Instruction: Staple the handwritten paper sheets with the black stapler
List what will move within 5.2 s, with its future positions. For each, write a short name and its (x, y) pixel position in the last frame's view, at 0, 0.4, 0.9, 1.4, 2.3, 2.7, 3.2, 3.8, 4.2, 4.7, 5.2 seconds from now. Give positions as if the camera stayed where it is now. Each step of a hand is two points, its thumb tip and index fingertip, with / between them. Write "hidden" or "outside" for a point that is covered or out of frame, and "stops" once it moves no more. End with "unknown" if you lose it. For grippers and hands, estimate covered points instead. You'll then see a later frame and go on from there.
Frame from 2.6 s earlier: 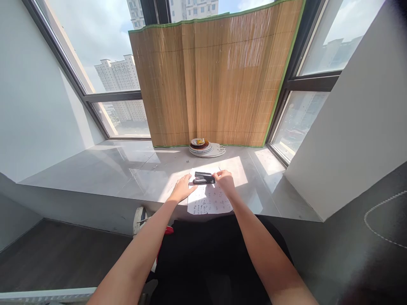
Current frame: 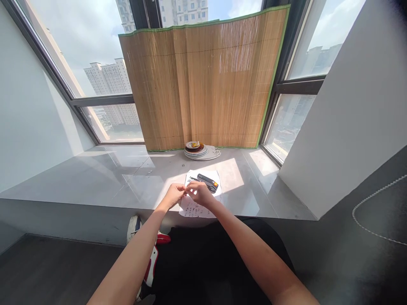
small strip of staples: (186, 189) (225, 169) (231, 171) hidden hidden (229, 168) stops
right hand: (187, 192)/(184, 195) (223, 170)/(222, 170) (232, 170)/(231, 170) (226, 173)/(225, 174) (223, 172)/(222, 173) (205, 186)/(205, 177) (207, 186)/(204, 181) (207, 186)/(202, 180) (207, 187)/(202, 181) (207, 186)/(203, 182) (208, 181)/(203, 176)

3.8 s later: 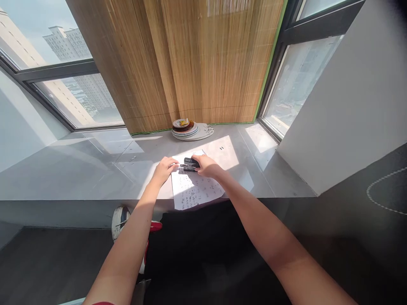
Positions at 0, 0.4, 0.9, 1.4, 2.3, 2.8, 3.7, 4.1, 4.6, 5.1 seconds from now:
black stapler: (192, 164) (192, 163) (192, 164) (194, 160) (223, 153) (224, 158) (208, 151) (207, 151) (208, 151) (209, 142)
left hand: (178, 164)/(180, 166) (177, 164)/(179, 167) (179, 166)/(180, 167) (177, 168)/(179, 165) (181, 170)/(180, 166) (181, 170)/(180, 166) stops
right hand: (197, 170)/(191, 163) (197, 170)/(191, 164) (197, 170)/(192, 165) (198, 164)/(192, 159) (223, 158)/(218, 151) (225, 163)/(219, 156) (210, 150)/(203, 147) (210, 151)/(203, 149) (209, 155)/(202, 154) (214, 148)/(209, 134)

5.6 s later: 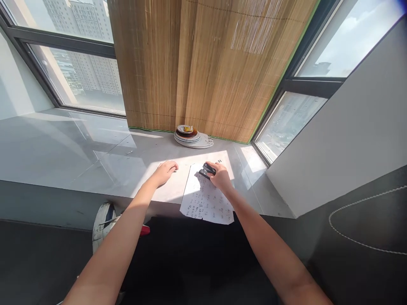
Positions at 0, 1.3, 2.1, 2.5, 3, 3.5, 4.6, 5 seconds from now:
black stapler: (211, 169) (164, 166) (198, 168) (196, 169) (194, 168) (196, 169) (193, 168) (196, 163)
handwritten paper sheets: (207, 195) (159, 187) (192, 188) (197, 190) stops
left hand: (174, 167)/(177, 171) (140, 166)/(146, 166) (178, 179)/(184, 172) (182, 180)/(186, 174) (182, 179)/(184, 172) (177, 174)/(179, 163) (175, 174)/(174, 161) (164, 162)/(165, 152)
right hand: (209, 173)/(205, 163) (169, 158)/(164, 156) (202, 162)/(199, 158) (203, 165)/(205, 169) (203, 172)/(202, 165) (215, 174)/(207, 168) (193, 172)/(194, 164) (199, 166)/(198, 164)

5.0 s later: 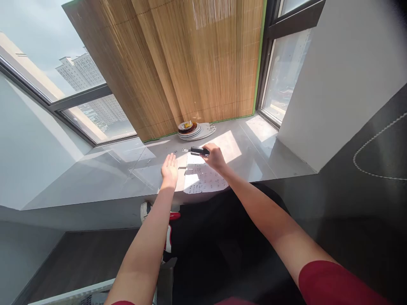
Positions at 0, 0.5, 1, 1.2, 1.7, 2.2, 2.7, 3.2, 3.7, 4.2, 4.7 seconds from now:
black stapler: (200, 152) (199, 153) (206, 151) (205, 154) (208, 155) (208, 155) (208, 155) (208, 155) (208, 155) (206, 154) (203, 155)
left hand: (174, 160)/(172, 152) (177, 161)/(188, 153) (180, 162)/(192, 155) (181, 161)/(192, 154) unknown
right hand: (203, 154)/(201, 152) (200, 157)/(195, 161) (207, 154)/(207, 152) (205, 157)/(206, 155) (190, 165)/(190, 166) (200, 152)/(197, 154) (236, 143)/(235, 141) (232, 140)/(230, 142) (222, 146)/(220, 148) (204, 158)/(204, 152) (208, 158)/(202, 154)

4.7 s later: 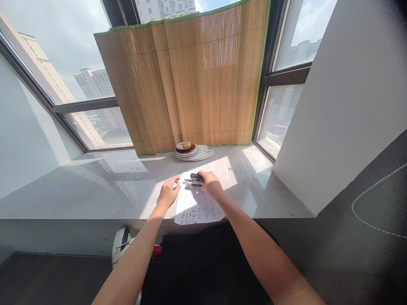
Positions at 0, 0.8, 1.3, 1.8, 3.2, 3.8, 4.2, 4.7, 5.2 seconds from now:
black stapler: (197, 179) (198, 183) (198, 183) (198, 183) (200, 183) (196, 184) (228, 177) (221, 175) (218, 169)
left hand: (178, 184)/(182, 180) (183, 186)/(187, 185) (183, 186)/(186, 185) (183, 186)/(187, 185) (182, 188)/(185, 188) (184, 189)/(186, 188) (184, 188)/(187, 189) (186, 191)/(189, 191) (187, 192)/(189, 192)
right hand: (203, 183)/(197, 178) (203, 187)/(198, 184) (204, 188)/(198, 183) (204, 187)/(198, 183) (206, 186)/(200, 182) (196, 186)/(192, 181) (227, 182)/(223, 176) (220, 178)/(215, 172) (219, 171)/(213, 166)

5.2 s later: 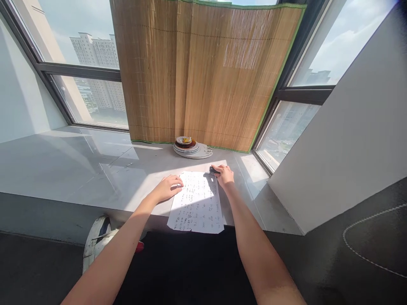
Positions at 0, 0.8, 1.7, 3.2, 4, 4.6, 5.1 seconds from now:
black stapler: (215, 171) (214, 170) (216, 169) (220, 184) (162, 179) (199, 180) (197, 180)
handwritten paper sheets: (196, 201) (196, 201) (197, 201) (220, 203) (159, 199) (198, 199) (197, 201)
left hand: (181, 188)/(183, 189) (181, 189)/(183, 190) (180, 189)/(183, 190) (169, 183)/(176, 183) (133, 185)/(139, 179) (134, 186)/(138, 180) (184, 194)/(188, 185)
right hand: (216, 173)/(211, 167) (217, 173)/(210, 167) (223, 176)/(215, 164) (227, 177)/(225, 172) (171, 169)/(172, 161) (211, 175)/(207, 168) (210, 172)/(206, 171)

